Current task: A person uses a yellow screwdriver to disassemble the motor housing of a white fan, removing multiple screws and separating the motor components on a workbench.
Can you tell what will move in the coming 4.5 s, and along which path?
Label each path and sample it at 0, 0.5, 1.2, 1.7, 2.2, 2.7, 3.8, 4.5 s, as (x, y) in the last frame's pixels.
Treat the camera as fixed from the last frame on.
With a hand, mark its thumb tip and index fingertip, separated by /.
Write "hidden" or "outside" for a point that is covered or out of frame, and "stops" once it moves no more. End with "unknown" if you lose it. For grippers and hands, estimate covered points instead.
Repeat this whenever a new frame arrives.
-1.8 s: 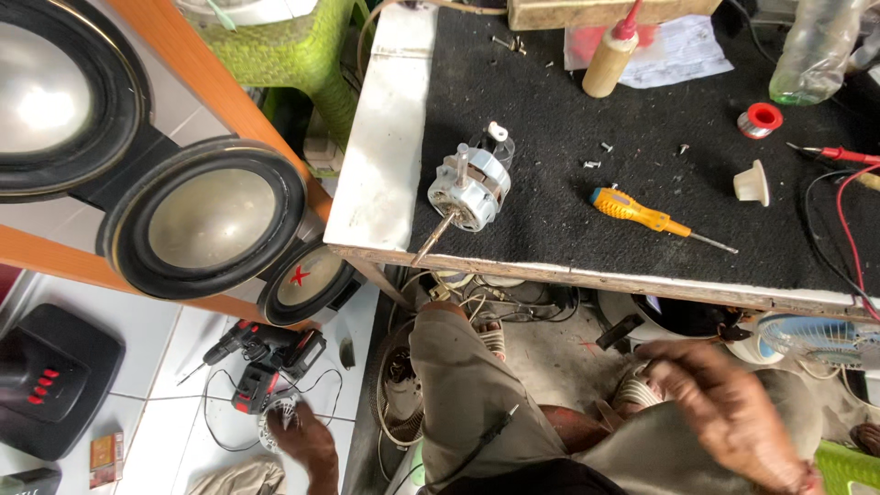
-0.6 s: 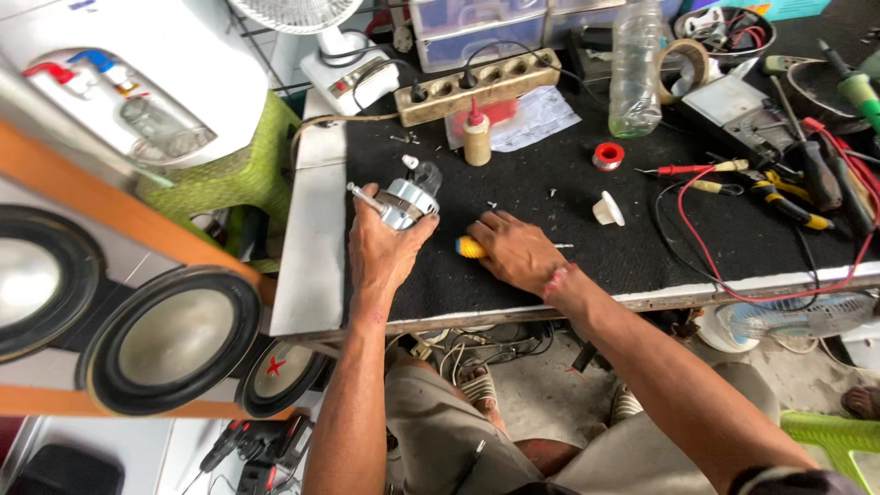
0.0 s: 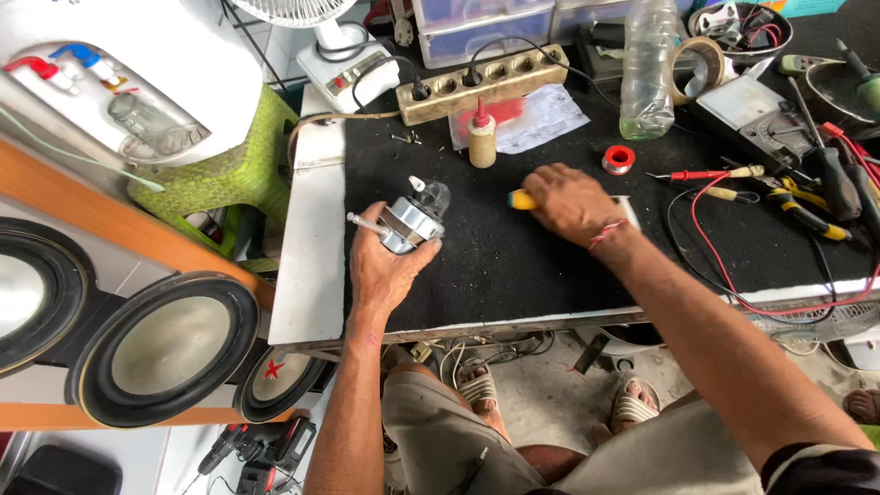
silver fan motor: (410, 224) (451, 226) (444, 222) (447, 215) (442, 229) (447, 231) stops
yellow screwdriver: (545, 201) (637, 185) (594, 237) (588, 246) (577, 255) (553, 262) (557, 261) (556, 253)
black plastic gearbox: (432, 198) (489, 207) (480, 205) (482, 213) (477, 221) (485, 228) stops
left hand: (444, 243)/(390, 201) (471, 259)/(441, 196) (465, 249)/(433, 195) (456, 197)/(435, 175) (473, 247)/(441, 189) (472, 259)/(446, 198) (475, 258)/(455, 201) (474, 258)/(457, 204)
right hand: (529, 208)/(530, 192) (626, 173)/(639, 153) (620, 228)/(639, 220) (607, 237)/(629, 226) (594, 250)/(608, 245) (569, 261)/(584, 256) (599, 243)/(576, 260) (584, 246)/(573, 237)

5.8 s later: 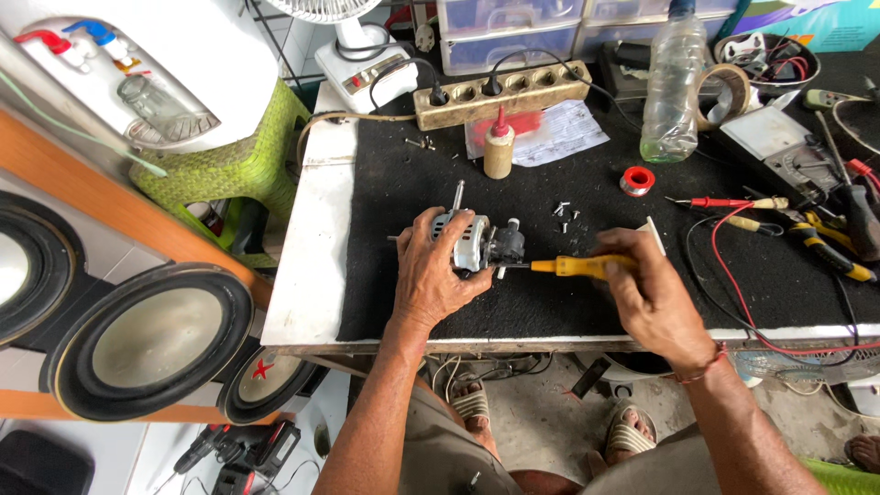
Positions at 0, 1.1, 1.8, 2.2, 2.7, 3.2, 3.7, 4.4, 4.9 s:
yellow screwdriver: (577, 265) (566, 258) (562, 271) (568, 276) (590, 277) (506, 287) (506, 287) (578, 323) (563, 318)
black plastic gearbox: (509, 245) (507, 240) (508, 241) (509, 241) (505, 236) (506, 227) (552, 208) stops
left hand: (489, 274)/(470, 213) (492, 271)/(468, 210) (496, 268)/(469, 209) (494, 269)/(467, 207) (492, 266)/(462, 205) (491, 262)/(456, 203) (489, 263)/(456, 202) (488, 271)/(449, 199) (490, 274)/(438, 204)
right hand: (610, 269)/(602, 236) (610, 268)/(605, 232) (605, 254)/(610, 211) (617, 246)/(623, 220) (638, 238)/(635, 227) (497, 250)/(507, 206) (555, 213)/(565, 191) (611, 315)/(607, 290) (609, 313)/(602, 295)

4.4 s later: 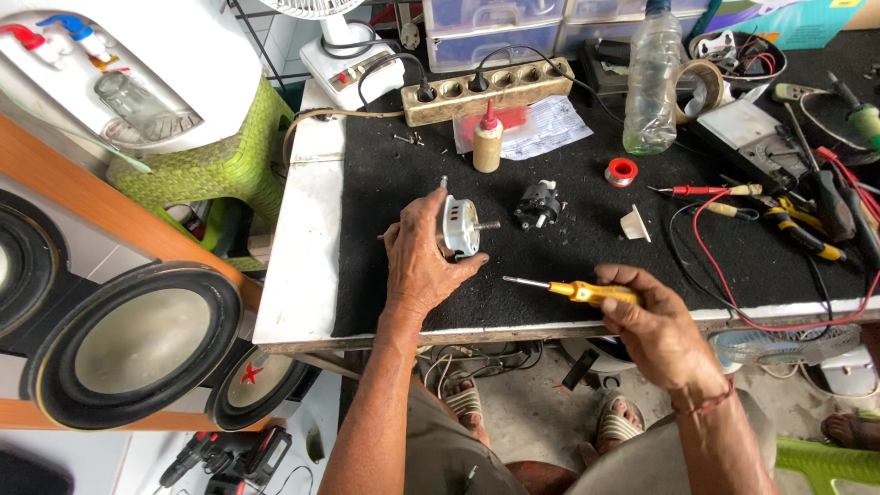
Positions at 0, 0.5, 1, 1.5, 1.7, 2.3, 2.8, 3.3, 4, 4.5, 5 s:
silver fan motor: (458, 227) (456, 227) (457, 229) (463, 244) (469, 241) (461, 235) (460, 234) (458, 225) (459, 238) (457, 228) (463, 239)
yellow screwdriver: (584, 292) (568, 291) (569, 296) (600, 294) (567, 323) (519, 271) (508, 272) (495, 237) (527, 277) (506, 269) (543, 276)
left hand: (483, 262)/(443, 190) (484, 264)/(432, 196) (483, 264)/(441, 206) (467, 279)/(458, 213) (488, 264)/(466, 215) (476, 247)/(457, 204) (481, 247)/(457, 200) (474, 248)/(440, 195) (434, 247)/(439, 243) (430, 229)/(427, 224) (436, 245)/(443, 240)
right hand: (604, 300)/(599, 276) (601, 299)/(594, 282) (599, 301)/(592, 283) (598, 300)/(595, 298) (561, 326)/(552, 305) (541, 290)/(526, 278) (520, 287)/(502, 279) (520, 276)/(501, 252) (565, 267)/(571, 248) (575, 264)/(557, 269) (587, 254)/(569, 259)

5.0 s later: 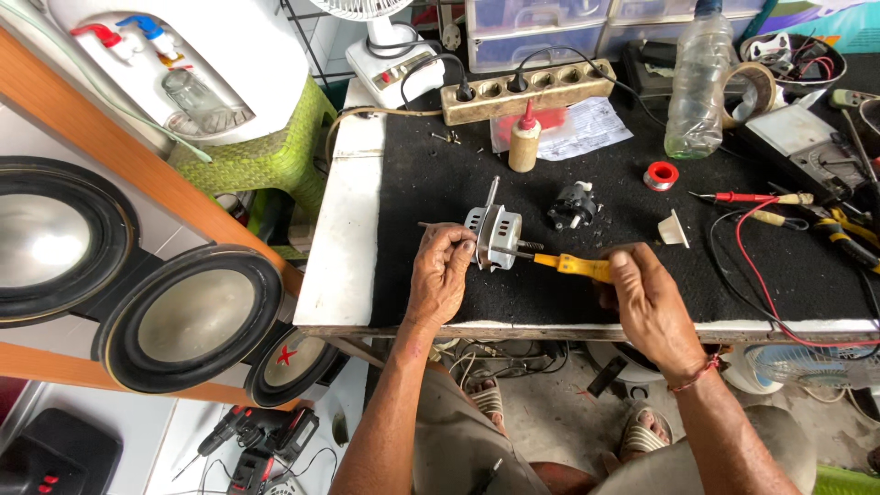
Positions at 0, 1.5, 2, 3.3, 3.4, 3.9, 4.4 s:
right hand: (618, 256)/(599, 260) (615, 268)/(619, 233) (618, 260)/(614, 239) (619, 265)/(623, 231) stops

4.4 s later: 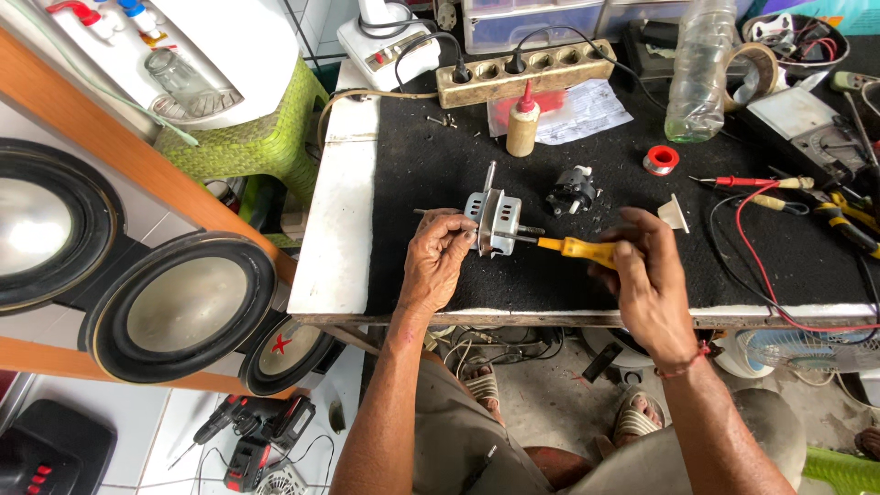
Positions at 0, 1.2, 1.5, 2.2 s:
yellow screwdriver: (579, 249) (578, 250) (578, 246) (610, 248)
right hand: (623, 247)/(625, 215) (626, 248)/(629, 220) (624, 239)/(625, 219) (655, 229)/(664, 220)

